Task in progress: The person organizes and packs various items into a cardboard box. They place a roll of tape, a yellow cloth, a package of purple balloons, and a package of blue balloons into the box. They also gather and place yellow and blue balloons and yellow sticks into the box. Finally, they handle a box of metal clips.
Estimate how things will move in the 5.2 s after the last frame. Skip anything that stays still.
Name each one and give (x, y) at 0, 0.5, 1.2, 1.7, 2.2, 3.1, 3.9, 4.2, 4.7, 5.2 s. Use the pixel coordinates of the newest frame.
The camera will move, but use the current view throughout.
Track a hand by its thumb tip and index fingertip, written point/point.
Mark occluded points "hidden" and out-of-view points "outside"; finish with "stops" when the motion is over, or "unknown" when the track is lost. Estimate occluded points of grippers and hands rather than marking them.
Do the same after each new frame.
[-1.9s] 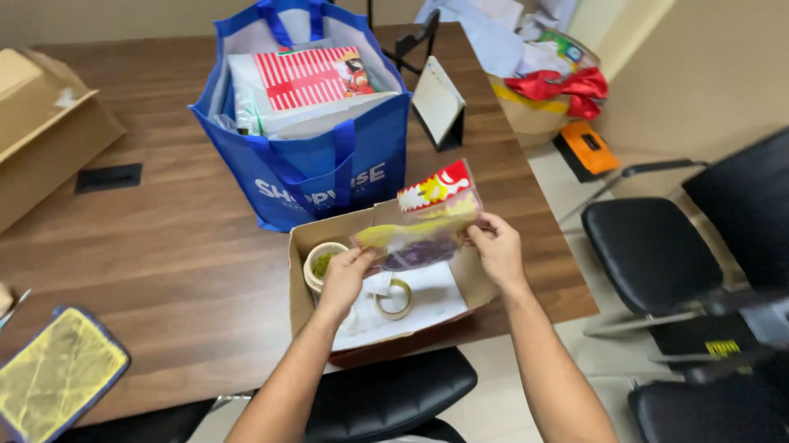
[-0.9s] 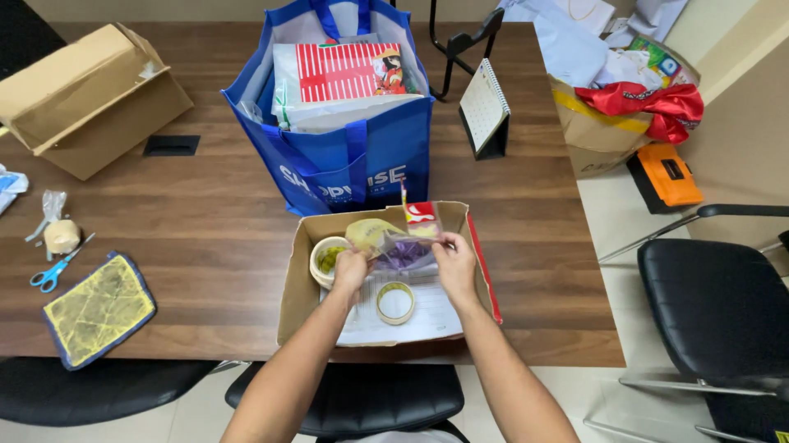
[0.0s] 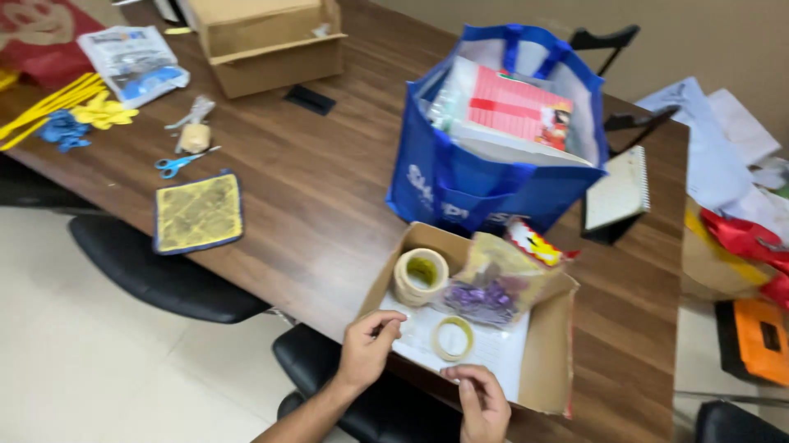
white printed packet of blue balloons: (133, 64) (133, 64) (133, 64) (133, 64) (133, 64) (114, 107) (109, 389) outside outside (543, 378)
single thin roll of tape: (452, 338) (452, 338) (452, 338) (452, 338) (452, 338) (452, 338) (452, 338) (452, 338) (452, 338) (442, 321)
left hand: (396, 323)/(403, 320) (168, 322)/(184, 320) (12, 312)/(29, 308) (1, 180)/(18, 178) (120, 125)/(133, 128) (82, 107)/(101, 102) (99, 312)/(116, 323) (156, 382)/(164, 395) (314, 371)/(331, 380) (434, 333)/(450, 334)
right hand: (465, 381)/(458, 370) (250, 361)/(242, 359) (56, 267)/(50, 268) (62, 167)/(58, 167) (148, 195)/(163, 189) (129, 181)/(157, 175) outside/(134, 438) outside outside (535, 439)/(557, 435)

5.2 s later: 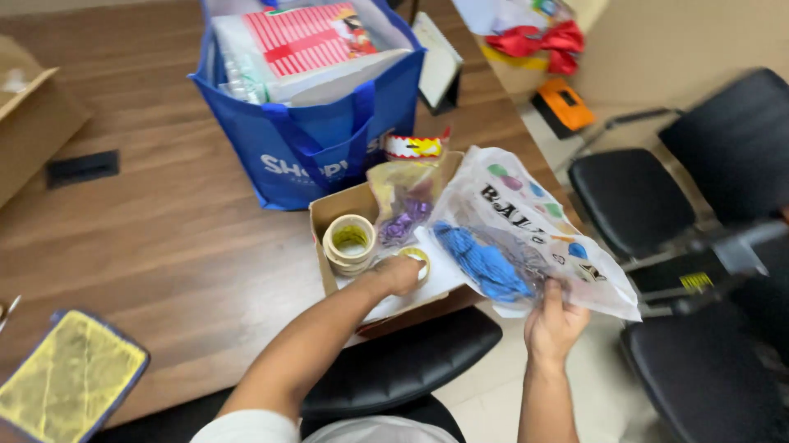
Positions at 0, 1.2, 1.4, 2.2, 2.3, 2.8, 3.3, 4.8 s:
white printed packet of blue balloons: (524, 240) (450, 230) (446, 232) (437, 218) stops
single thin roll of tape: (413, 263) (394, 298) stops
yellow pot holder with blue trim: (68, 378) (68, 378) (68, 378) (68, 378) (68, 378) (68, 378) (68, 378) (87, 386)
left hand: (417, 277)/(426, 267) (419, 258)/(422, 249) (414, 257)/(412, 262) (422, 319)/(425, 313) (404, 325)/(407, 316) outside outside (57, 412)/(70, 400)
right hand: (551, 282)/(561, 267) (486, 221)/(480, 213) (483, 214)/(489, 198) (484, 269)/(476, 264) (484, 277)/(476, 272) (361, 393)/(350, 393) outside (118, 403)/(127, 399)

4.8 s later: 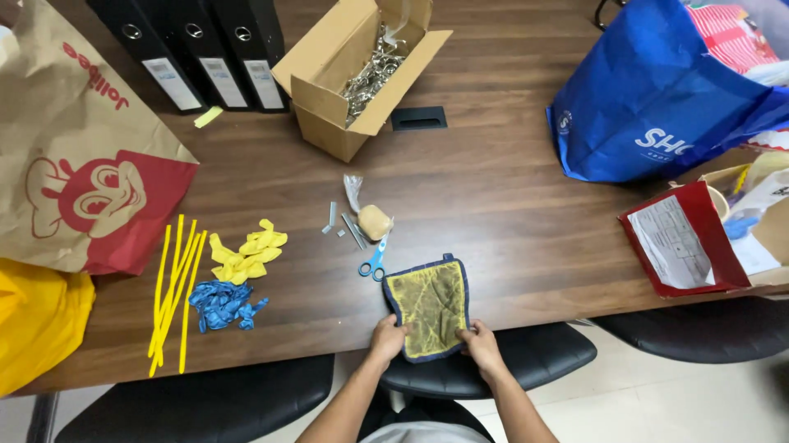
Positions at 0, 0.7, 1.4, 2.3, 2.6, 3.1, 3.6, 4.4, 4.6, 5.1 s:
clear packet of purple balloons with red and yellow header: (764, 166) (764, 166) (764, 166) (764, 166) (764, 166) (754, 177) (664, 178) (566, 142) (544, 140) (565, 133)
white printed packet of blue balloons: (758, 203) (758, 203) (758, 203) (758, 203) (758, 203) (722, 230) (637, 230) (543, 202) (534, 199) (552, 188)
single thin roll of tape: (745, 283) (745, 283) (745, 283) (745, 283) (745, 283) (699, 298) (594, 297) (485, 264) (482, 266) (499, 257)
yellow pot holder with blue trim: (429, 309) (369, 311) (388, 310) stops
open red cardboard box: (715, 234) (715, 234) (715, 234) (770, 235) (766, 237) (707, 254) (618, 258) (525, 225) (520, 223) (544, 215)
left hand: (410, 326)/(410, 318) (357, 336)/(360, 334) (597, 365)/(583, 368) outside/(755, 231) (745, 264)/(737, 229) (724, 286)/(707, 257) (599, 334)/(579, 313) (480, 370)/(469, 356) (460, 331)/(446, 317) (476, 260)/(458, 249)
right hand: (458, 329)/(458, 327) (458, 344)/(450, 343) (657, 400)/(644, 405) outside outside outside (722, 289)/(712, 285) (632, 262)/(625, 262) (629, 249)/(623, 246) (629, 239)/(625, 235)

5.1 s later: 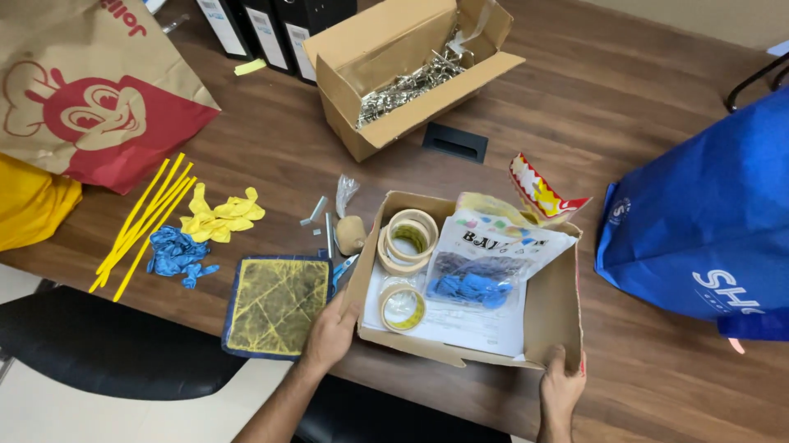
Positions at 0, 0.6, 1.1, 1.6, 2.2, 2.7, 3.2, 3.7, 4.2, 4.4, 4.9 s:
beige lump in clear plastic bag: (350, 234) (350, 234) (350, 234) (357, 237) (342, 259) (497, 368) (493, 323) stops
blue-handled scissors: (343, 269) (343, 269) (343, 269) hidden hidden hidden hidden (354, 276) (373, 281) (361, 258) (366, 248)
left hand: (357, 302)/(353, 283) (354, 328)/(359, 300) (294, 344)/(306, 312) (359, 263)/(371, 234) (315, 265)/(322, 227) (494, 403)/(534, 363) (454, 288)/(456, 260) (341, 297)/(342, 287) (367, 291)/(358, 280) (359, 260)/(355, 259) (356, 245)/(362, 244)
right hand: (561, 347)/(562, 341) (550, 382)/(581, 380) (410, 321)/(419, 309) (369, 326)/(387, 317) (384, 336)/(410, 300) (528, 400)/(527, 353) (512, 399)/(505, 376) (368, 373)/(363, 360) (366, 406)/(364, 392) (353, 386)/(351, 375) (384, 384)/(380, 372)

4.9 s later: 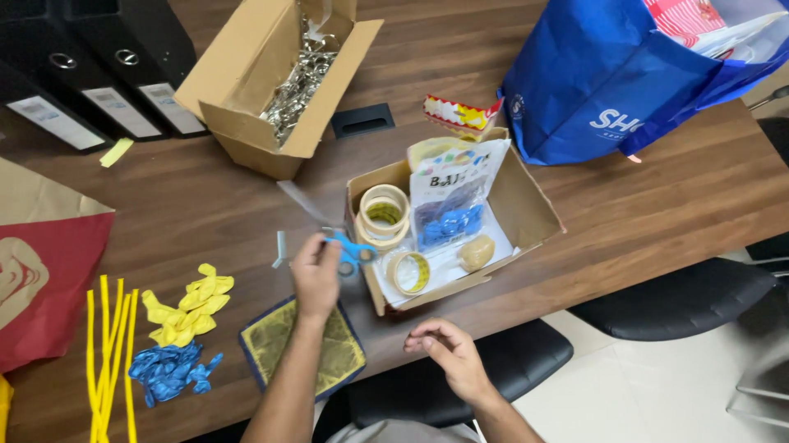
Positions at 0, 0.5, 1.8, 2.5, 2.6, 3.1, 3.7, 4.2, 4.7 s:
blue-handled scissors: (338, 244) (466, 266) (445, 266) stops
bunch of loose blue balloons: (170, 372) (170, 372) (170, 372) (180, 330) (183, 332) (197, 331) (191, 347) (197, 345) (200, 352)
left hand: (333, 242)/(337, 240) (480, 273)/(469, 260) (265, 339)/(242, 319) (217, 344)/(204, 329) (218, 343)/(203, 325) (211, 343)/(189, 324) (238, 336)/(233, 317) (222, 364)/(192, 325) (206, 369)/(185, 331)
right hand: (425, 341)/(415, 335) (505, 316)/(492, 313) (315, 354)/(307, 349) (272, 371)/(267, 366) (269, 371)/(265, 366) (270, 375)/(263, 369) (270, 378)/(264, 370) (246, 365)/(247, 339) (228, 366)/(215, 315)

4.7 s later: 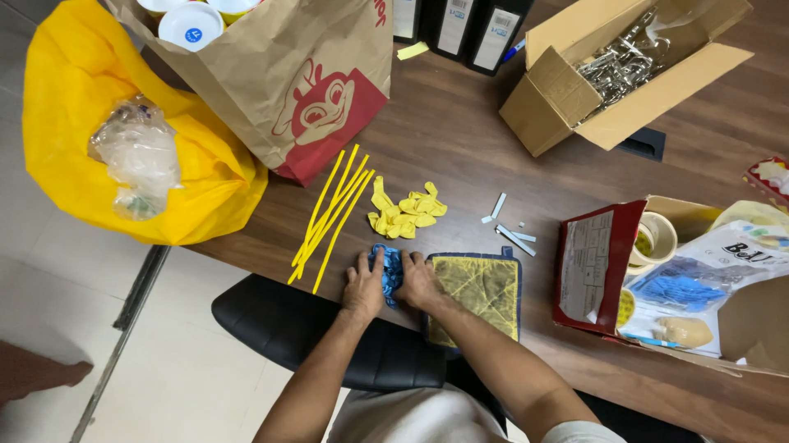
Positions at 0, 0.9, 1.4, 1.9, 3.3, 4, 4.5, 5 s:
bunch of loose blue balloons: (388, 273) (395, 280) (393, 281) (429, 271) (497, 287) (504, 293) (507, 310) (509, 327)
left hand: (378, 287)/(380, 247) (388, 287)/(392, 270) (394, 277)/(396, 267) (426, 273)/(428, 266) (512, 303)/(505, 287) (496, 278)/(514, 254) (520, 299)/(537, 271) (517, 332)/(548, 310)
right hand: (396, 296)/(405, 249) (408, 271)/(410, 264) (416, 263)/(408, 262) (434, 251)/(408, 252) (500, 261)/(485, 253) (511, 271)/(494, 257) (515, 281)/(499, 260) (513, 283)/(499, 268)

